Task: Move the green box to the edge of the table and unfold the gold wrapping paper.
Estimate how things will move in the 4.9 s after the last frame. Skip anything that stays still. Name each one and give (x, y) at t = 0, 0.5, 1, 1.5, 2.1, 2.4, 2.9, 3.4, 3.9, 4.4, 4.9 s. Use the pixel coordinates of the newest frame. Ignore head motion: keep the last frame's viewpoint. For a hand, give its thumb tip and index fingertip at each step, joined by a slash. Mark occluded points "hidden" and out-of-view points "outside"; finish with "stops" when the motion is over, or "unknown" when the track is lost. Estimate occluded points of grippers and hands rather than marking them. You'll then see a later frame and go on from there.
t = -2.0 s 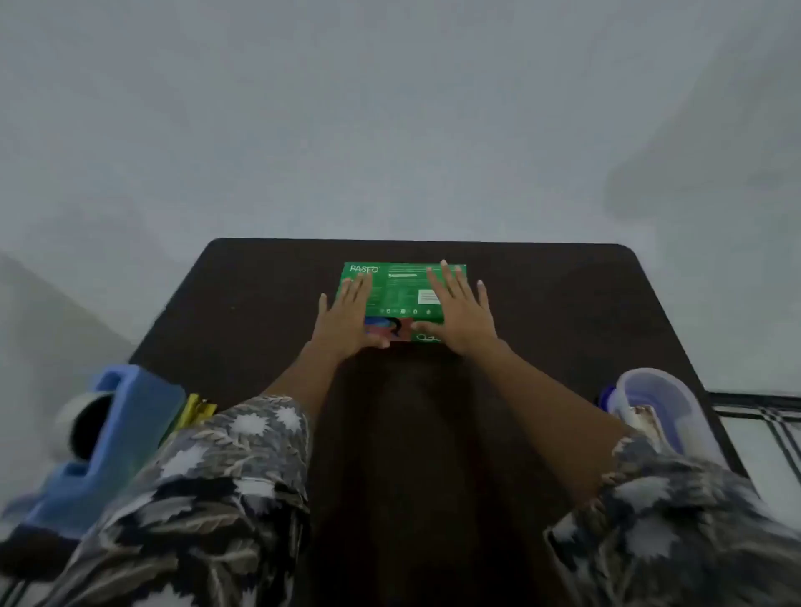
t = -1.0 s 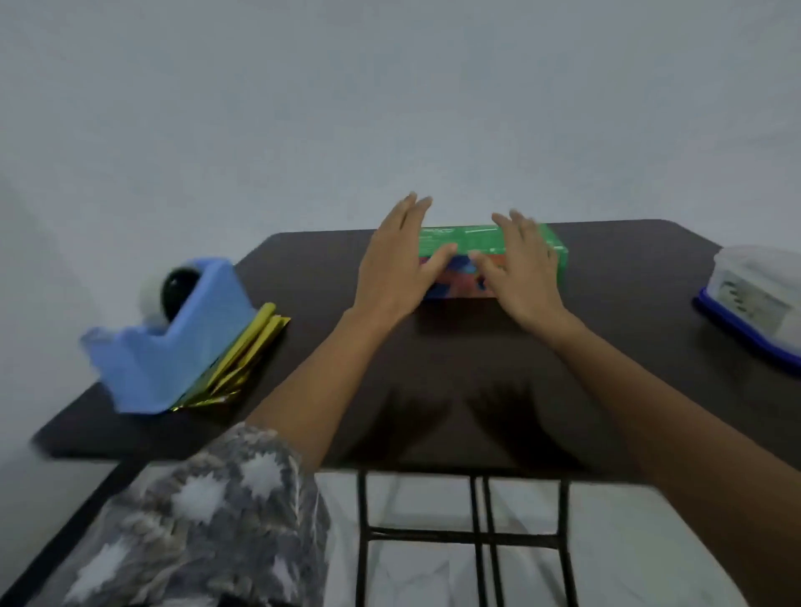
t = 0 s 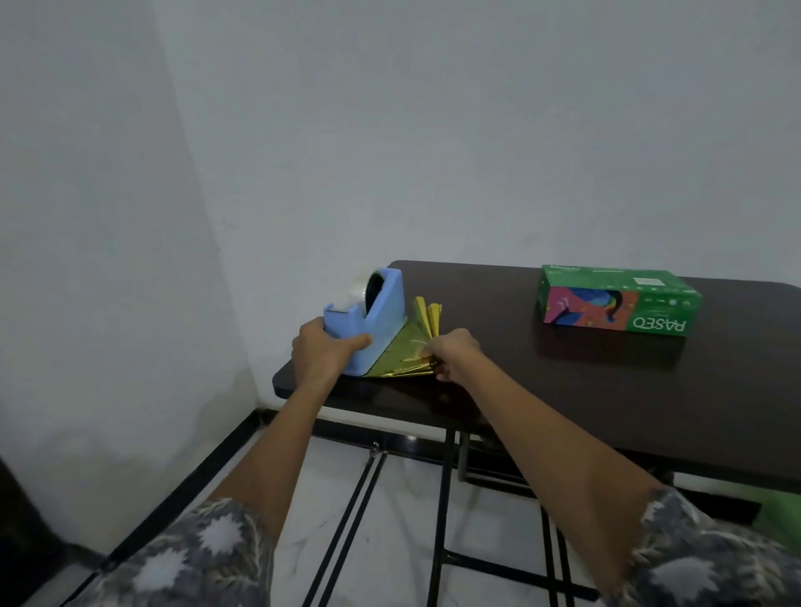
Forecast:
green Paseo tissue box: (617, 300) (617, 300) (608, 297) (621, 317) (772, 355) outside stops
gold and silver wrapping paper: (411, 345) (538, 353) (548, 372) (550, 373) (546, 363) (562, 364) (535, 332) (514, 335) (526, 346) (553, 334) (531, 316)
left hand: (371, 335)/(341, 325) (495, 331)/(468, 287) (593, 355)/(578, 334) (594, 354)/(579, 331) (600, 334)/(583, 327) (616, 370)/(593, 363) (525, 283)/(542, 285) (456, 288)/(429, 284) (555, 344)/(544, 342) (552, 301)/(560, 297) (488, 221)/(483, 192)
right hand: (419, 352)/(428, 353) (570, 365)/(596, 370) (638, 314)/(654, 280) (653, 310)/(647, 294) (761, 337)/(797, 327) (739, 314)/(766, 282) (632, 320)/(633, 324) (605, 357)/(606, 355) (623, 350)/(624, 349) (622, 350)/(614, 337) (655, 344)/(649, 334)

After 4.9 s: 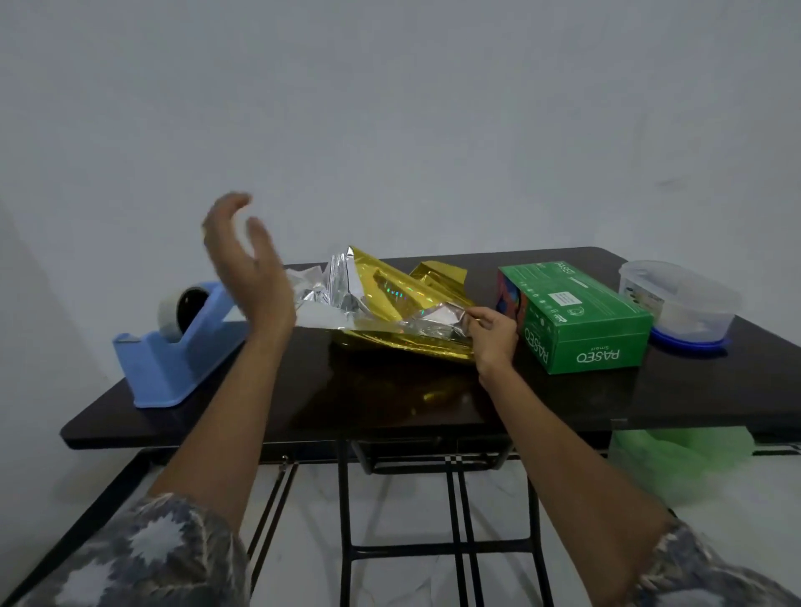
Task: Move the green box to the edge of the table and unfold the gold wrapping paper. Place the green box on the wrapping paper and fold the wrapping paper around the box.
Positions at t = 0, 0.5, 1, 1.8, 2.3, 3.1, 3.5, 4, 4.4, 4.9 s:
green Paseo tissue box: (572, 315) (572, 315) (572, 315) (572, 315) (572, 315) (572, 315) (572, 315) (572, 316) (549, 304) (466, 246)
gold and silver wrapping paper: (382, 307) (390, 302) (388, 310) (417, 349) (420, 359) (408, 356) (412, 352) stops
left hand: (257, 226)/(247, 196) (383, 265)/(374, 272) (348, 251)/(340, 252) (392, 326)/(386, 326) (420, 317)/(408, 327) (422, 303)/(411, 292) (451, 339)/(435, 332) (455, 343)/(432, 340) (450, 339)/(433, 330) (458, 337)/(437, 319)
right hand: (465, 319)/(462, 311) (478, 275)/(482, 276) (423, 315)/(427, 259) (444, 321)/(434, 314) (429, 351)/(438, 317) (435, 327)/(451, 310) (489, 272)/(515, 231) (547, 313)/(652, 283) (559, 292)/(648, 253) (472, 239)/(549, 196)

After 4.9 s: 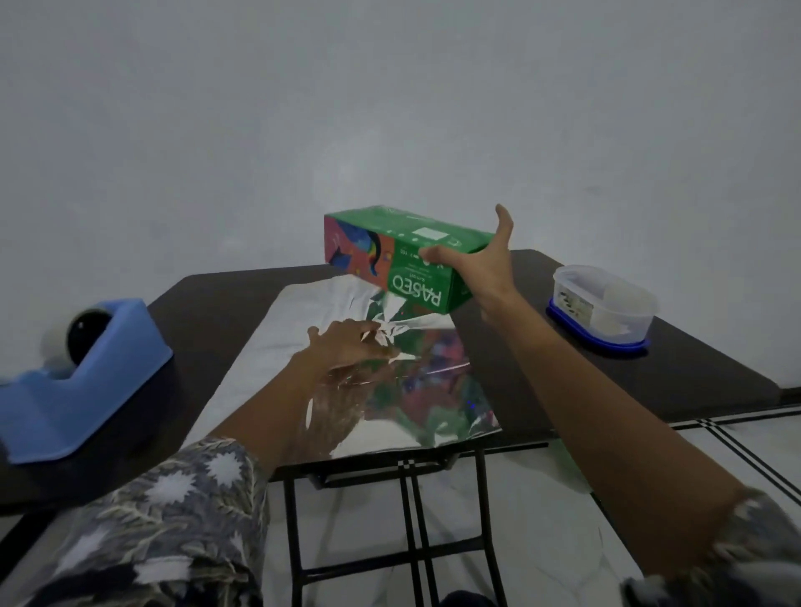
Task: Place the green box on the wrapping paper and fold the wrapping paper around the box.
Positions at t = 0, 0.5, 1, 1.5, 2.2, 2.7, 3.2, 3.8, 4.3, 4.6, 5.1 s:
green Paseo tissue box: (407, 257) (336, 303) (312, 300) (357, 305) (381, 312) (388, 313) stops
gold and silver wrapping paper: (357, 363) (330, 365) (314, 369) (393, 375) (398, 367) (390, 372) stops
left hand: (402, 350)/(381, 331) (271, 268)/(286, 289) (249, 292)/(265, 300) (298, 286)/(305, 302) (323, 297)/(328, 307) (325, 296)/(325, 320) (371, 324)/(360, 292) (302, 326)/(303, 322) (309, 298)/(300, 289) (335, 318)/(324, 295) (326, 310)/(316, 297)
right hand: (412, 252)/(487, 206) (362, 291)/(412, 253) (382, 352)/(391, 326) (450, 363)/(476, 366) (430, 351)/(467, 310) (440, 328)/(452, 318) (431, 341)/(460, 306) (418, 325)/(446, 283) (430, 320)/(466, 284) (454, 299)/(473, 287) (458, 297)/(449, 305)

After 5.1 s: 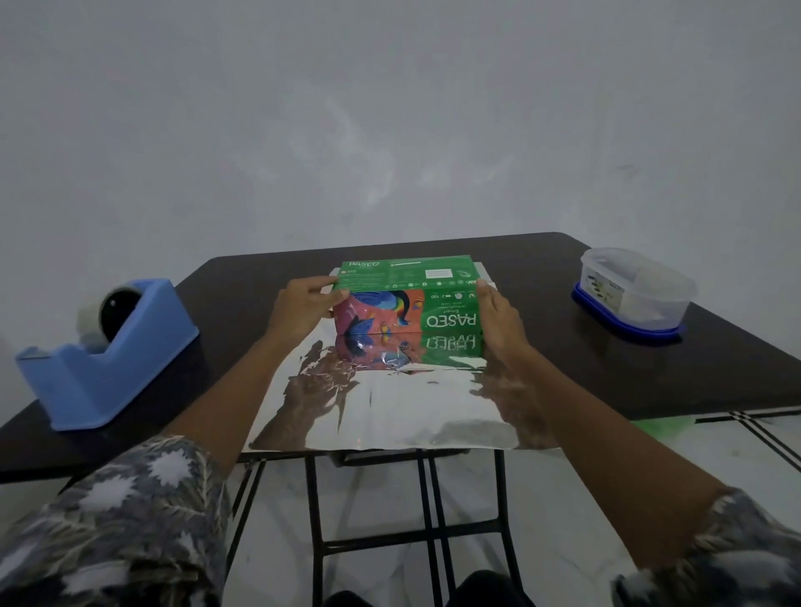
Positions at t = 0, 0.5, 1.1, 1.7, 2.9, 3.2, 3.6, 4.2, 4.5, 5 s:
left hand: (346, 291)/(336, 278) (330, 270)/(327, 267) (356, 274)/(343, 271) (324, 249)/(330, 237) (277, 277)/(287, 274) (329, 308)/(340, 307) (338, 298)/(346, 306) (357, 308)/(350, 301) (357, 307)/(353, 300) (389, 293)/(382, 248)
right hand: (480, 279)/(470, 288) (480, 256)/(476, 259) (456, 268)/(472, 259) (473, 229)/(470, 222) (415, 296)/(416, 264) (412, 299)/(417, 265) (413, 299)/(418, 265) (415, 306)/(418, 264) stops

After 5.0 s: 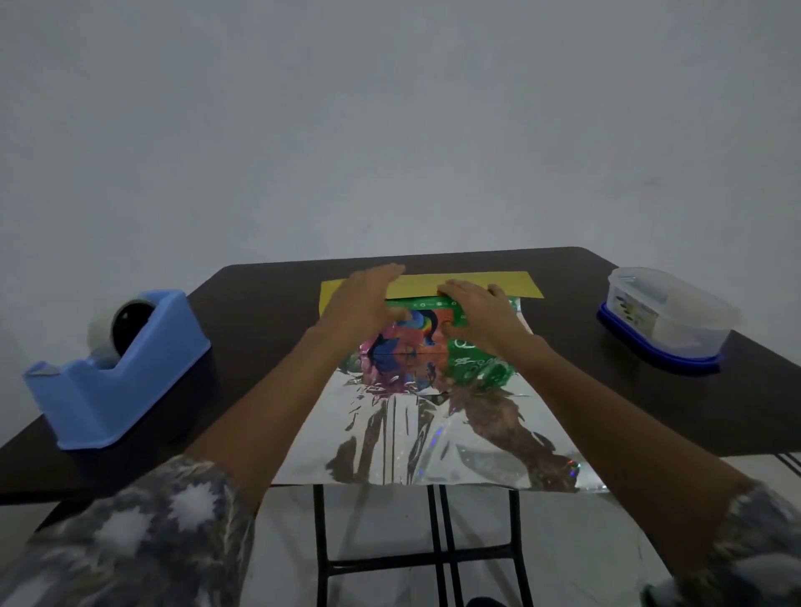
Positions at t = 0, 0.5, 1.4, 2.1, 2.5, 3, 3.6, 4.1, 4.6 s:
gold and silver wrapping paper: (433, 378) (434, 380) (427, 371) (425, 373) (423, 372) (415, 369) (409, 368) stops
left hand: (408, 312)/(401, 264) (414, 330)/(409, 290) (399, 346)/(394, 324) (410, 327)/(400, 295) (410, 326)/(406, 295) (401, 333)/(396, 302) (400, 339)/(393, 307) (402, 342)/(395, 304) (404, 340)/(396, 301)
right hand: (439, 324)/(438, 280) (447, 326)/(451, 284) (452, 342)/(457, 318) (540, 291)/(524, 298) (542, 296)/(502, 307) (523, 292)/(495, 306) (532, 292)/(485, 307) (525, 301)/(515, 303) (518, 300)/(524, 304)

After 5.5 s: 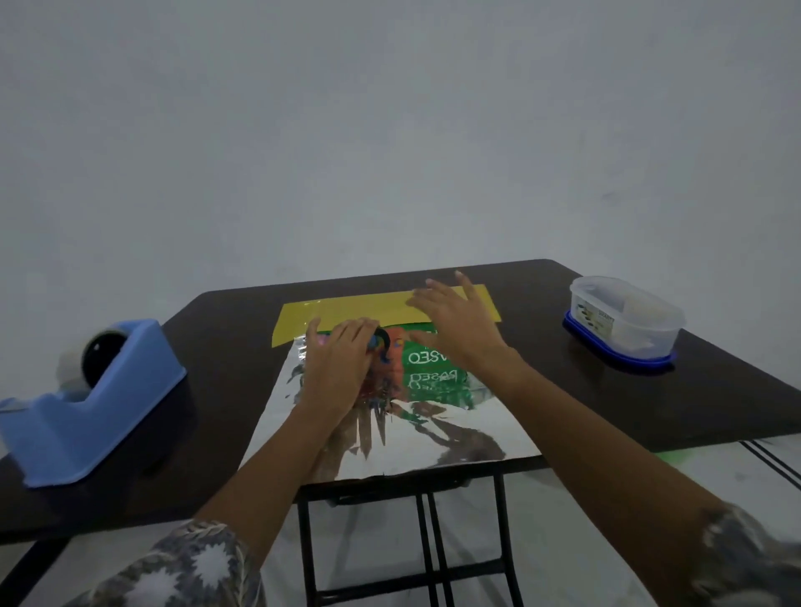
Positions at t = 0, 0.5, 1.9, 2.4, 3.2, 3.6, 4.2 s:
left hand: (363, 358)/(369, 330) (367, 362)/(368, 328) (359, 341)/(345, 322) (357, 341)/(343, 326) (344, 360)/(323, 285) (342, 360)/(320, 277) (348, 364)/(336, 311)
right hand: (406, 328)/(407, 297) (441, 315)/(464, 271) (396, 335)/(389, 302) (413, 341)/(412, 305) (368, 344)/(361, 303) (372, 348)/(369, 286) (374, 347)/(368, 304)

